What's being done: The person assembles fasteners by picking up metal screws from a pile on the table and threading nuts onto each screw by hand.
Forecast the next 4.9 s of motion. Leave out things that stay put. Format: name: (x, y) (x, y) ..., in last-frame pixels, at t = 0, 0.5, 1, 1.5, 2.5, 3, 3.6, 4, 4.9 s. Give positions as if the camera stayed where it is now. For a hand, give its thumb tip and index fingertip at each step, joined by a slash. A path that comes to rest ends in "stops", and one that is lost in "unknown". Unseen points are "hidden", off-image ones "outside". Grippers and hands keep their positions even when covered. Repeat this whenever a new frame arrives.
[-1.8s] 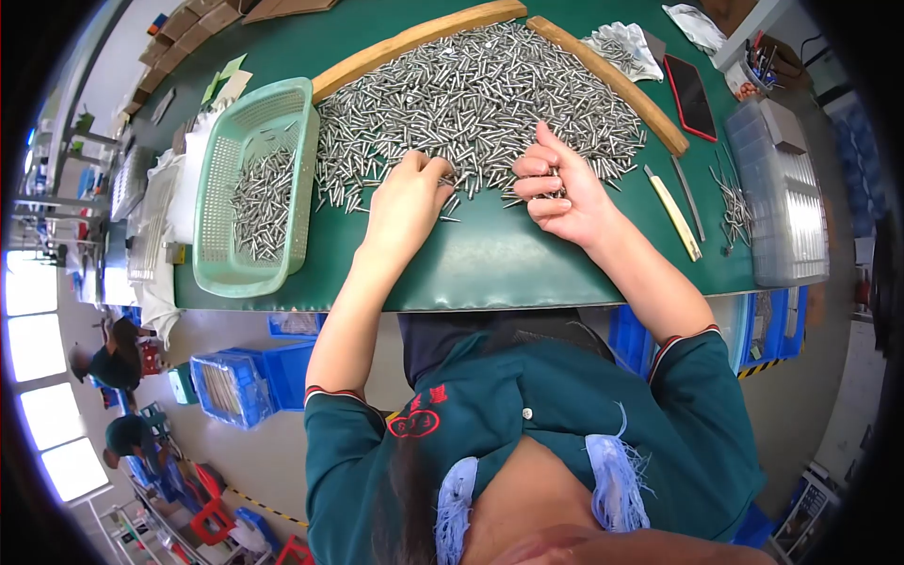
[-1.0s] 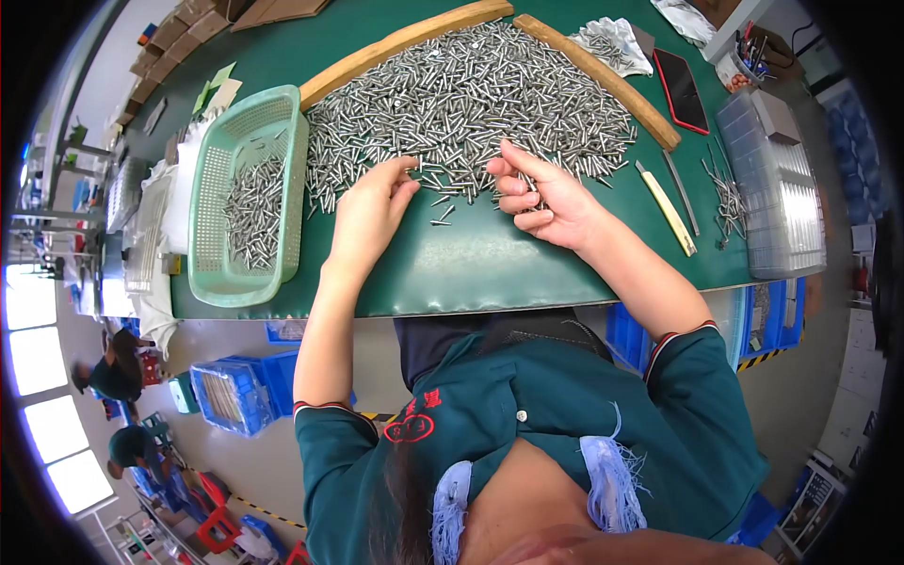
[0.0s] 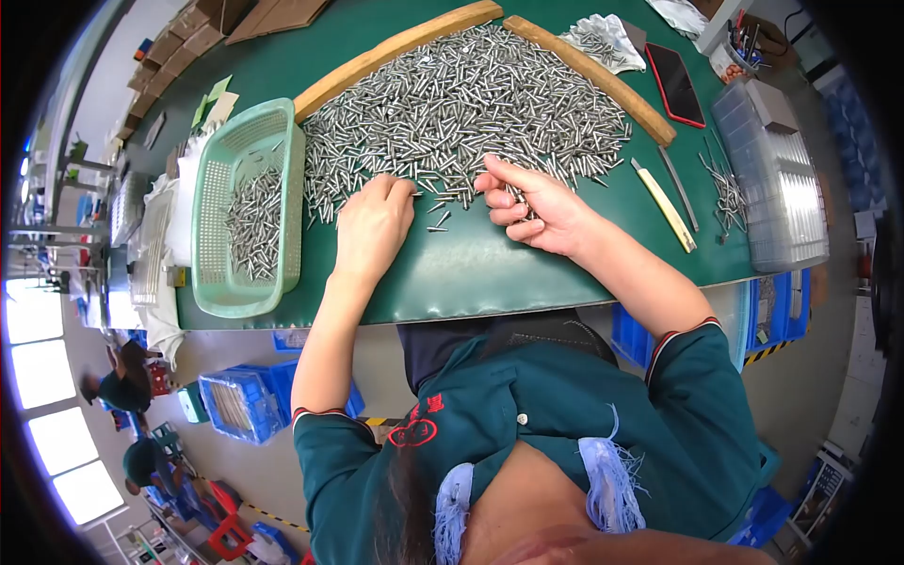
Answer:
handful of metal screws: (521, 203) (521, 201) (515, 205) (513, 204) (516, 204) (529, 184) (515, 199) (511, 207) (516, 209)
metal screw: hidden hidden (472, 169) (473, 166) (492, 177) hidden hidden hidden hidden
metal screw: hidden hidden hidden hidden hidden hidden hidden (437, 161) (463, 168)
left hand: (408, 201)/(408, 195) (420, 184)/(419, 177) (469, 175)/(470, 163) (469, 174)/(474, 162) (490, 195)/(480, 166) (434, 194)/(433, 181) (453, 203)/(443, 194) (435, 171)/(436, 153) (448, 167)/(456, 152)
right hand: (493, 157)/(479, 188) (493, 156)/(475, 183) (483, 167)/(488, 188) (482, 168)/(477, 185) (494, 156)/(482, 185) (512, 139)/(487, 148) (495, 152)/(480, 183) (482, 171)/(470, 198) (480, 176)/(481, 190)

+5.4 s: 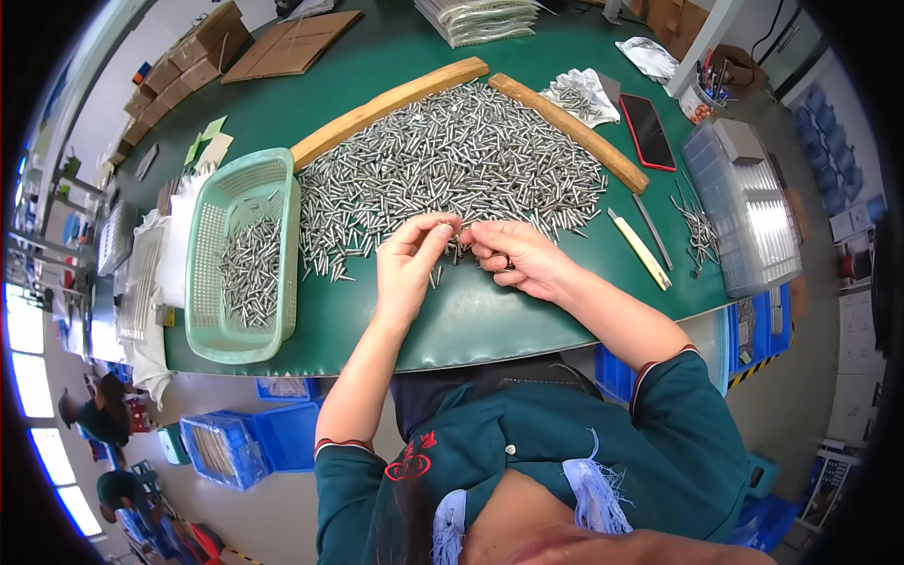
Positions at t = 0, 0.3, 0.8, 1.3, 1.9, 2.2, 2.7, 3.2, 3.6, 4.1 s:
left hand: (445, 228)/(454, 219) (452, 230)/(456, 221) (461, 235)/(470, 221) (461, 236)/(471, 226) (453, 229)/(467, 225) (454, 229)/(468, 220) (453, 231)/(465, 219) (457, 235)/(452, 226) (454, 236)/(443, 231) (418, 221)/(425, 218)

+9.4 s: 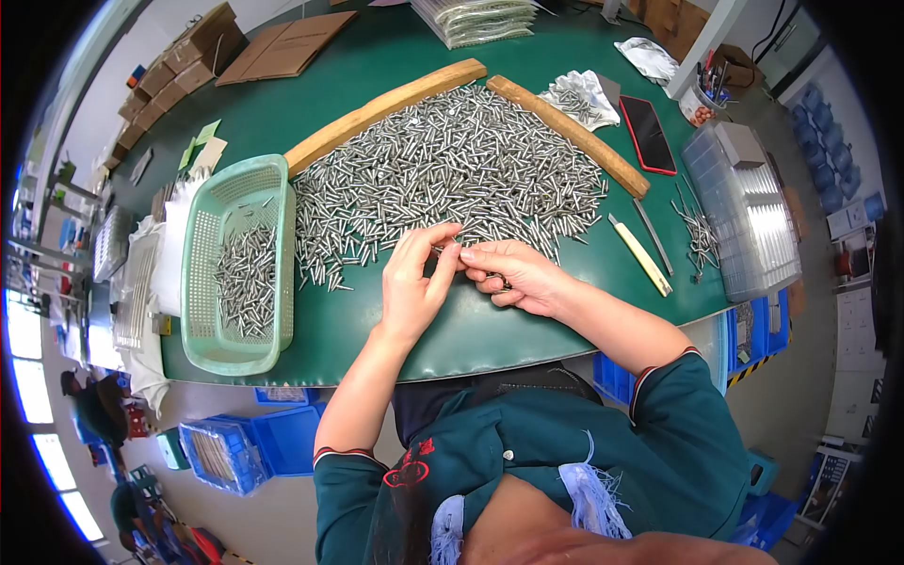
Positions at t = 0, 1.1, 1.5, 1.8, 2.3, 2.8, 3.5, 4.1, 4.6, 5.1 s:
handful of metal screws: (501, 281) (502, 280) (503, 276) (503, 275) (503, 277) (503, 273) (532, 233) (514, 248) (501, 277) (503, 274)
left hand: (455, 248)/(453, 228) (452, 244)/(451, 227) (453, 246)/(452, 232) (453, 244)/(451, 235) (456, 245)/(457, 237) (466, 254)/(458, 232) (408, 223)/(407, 210) (439, 246)/(436, 237) (456, 242)/(457, 229) (459, 243)/(464, 230)
right hand: (466, 253)/(464, 269) (467, 251)/(460, 265) (472, 245)/(461, 261) (472, 244)/(464, 258) (471, 246)/(462, 262) (477, 236)/(463, 254) (529, 181)/(534, 205) (504, 201)/(488, 226) (472, 241)/(462, 256) (473, 240)/(470, 250)

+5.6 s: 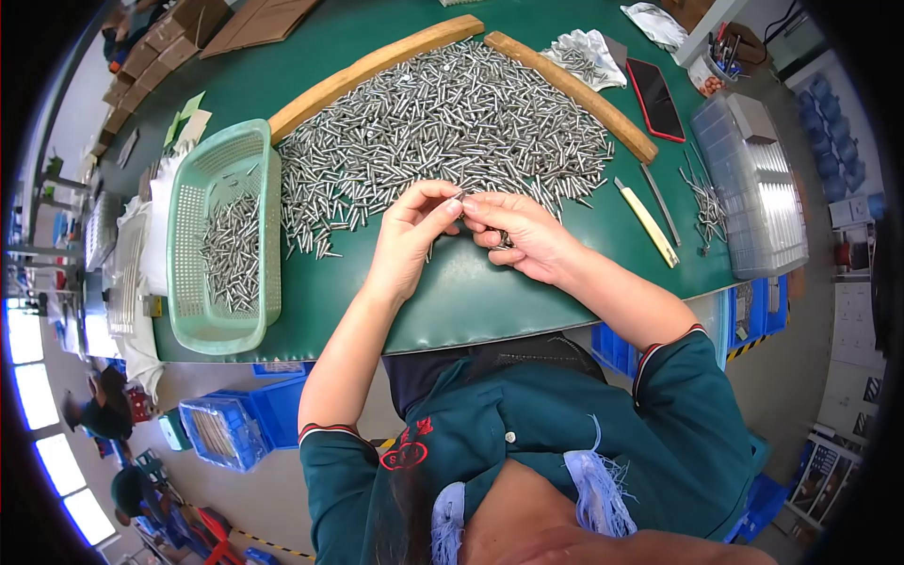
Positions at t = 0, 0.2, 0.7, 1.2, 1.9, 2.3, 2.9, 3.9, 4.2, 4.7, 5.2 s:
handful of metal screws: (503, 240) (504, 239) (503, 233) (508, 212) (508, 234) (500, 236) (498, 242) (513, 215) (529, 186) (213, 238) hidden
left hand: (455, 205)/(455, 192) (454, 205)/(456, 193) (470, 220)/(462, 193) (404, 196)/(401, 182) (434, 226)/(428, 217) (434, 212)/(433, 199) (455, 212)/(455, 201) (395, 184)/(389, 170) (422, 197)/(418, 183) (444, 209)/(437, 182) (396, 191)/(390, 178)
right hand: (471, 203)/(463, 214) (470, 203)/(462, 215) (481, 188)/(461, 213) (494, 183)/(462, 186) (492, 171)/(499, 218) (475, 194)/(451, 214) (467, 203)/(467, 222) (504, 167)/(484, 191) (523, 142)/(511, 135) (166, 189)/(200, 205) (351, 153)/(345, 113)

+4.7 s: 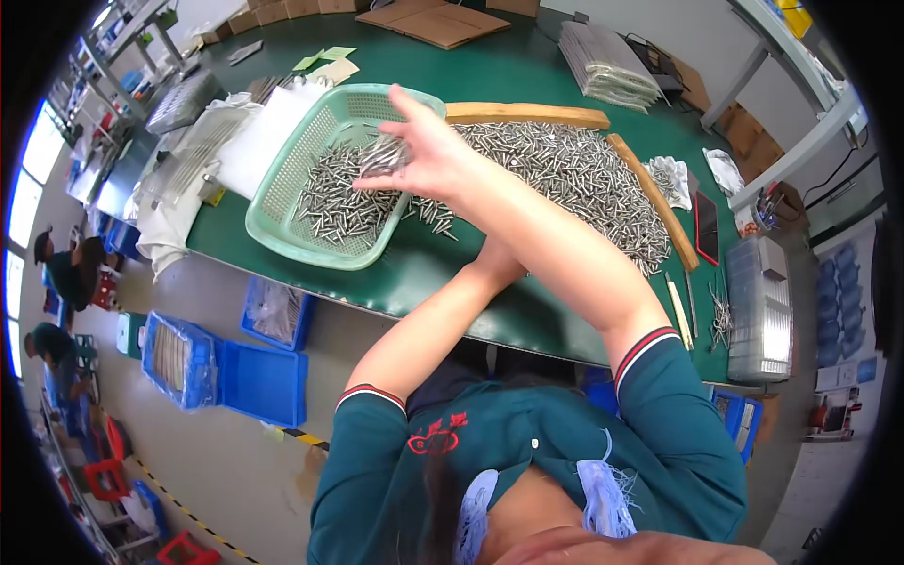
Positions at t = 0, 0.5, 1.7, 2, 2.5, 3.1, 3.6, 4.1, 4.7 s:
left hand: (555, 242)/(558, 221) (542, 209)/(540, 198) (555, 210)/(555, 200) (587, 215)/(585, 206) (587, 224)/(587, 217) (584, 215)/(588, 200) (549, 235)/(546, 207) (576, 211)/(580, 199) (586, 217)/(589, 207)
right hand: (391, 86)/(375, 124) (560, 163)/(553, 137) (587, 239)/(587, 232) (597, 225)/(590, 222) (602, 226)/(596, 219) (614, 217)/(607, 215) (619, 215)/(609, 212) (597, 224)/(579, 223) (600, 223)/(593, 223)

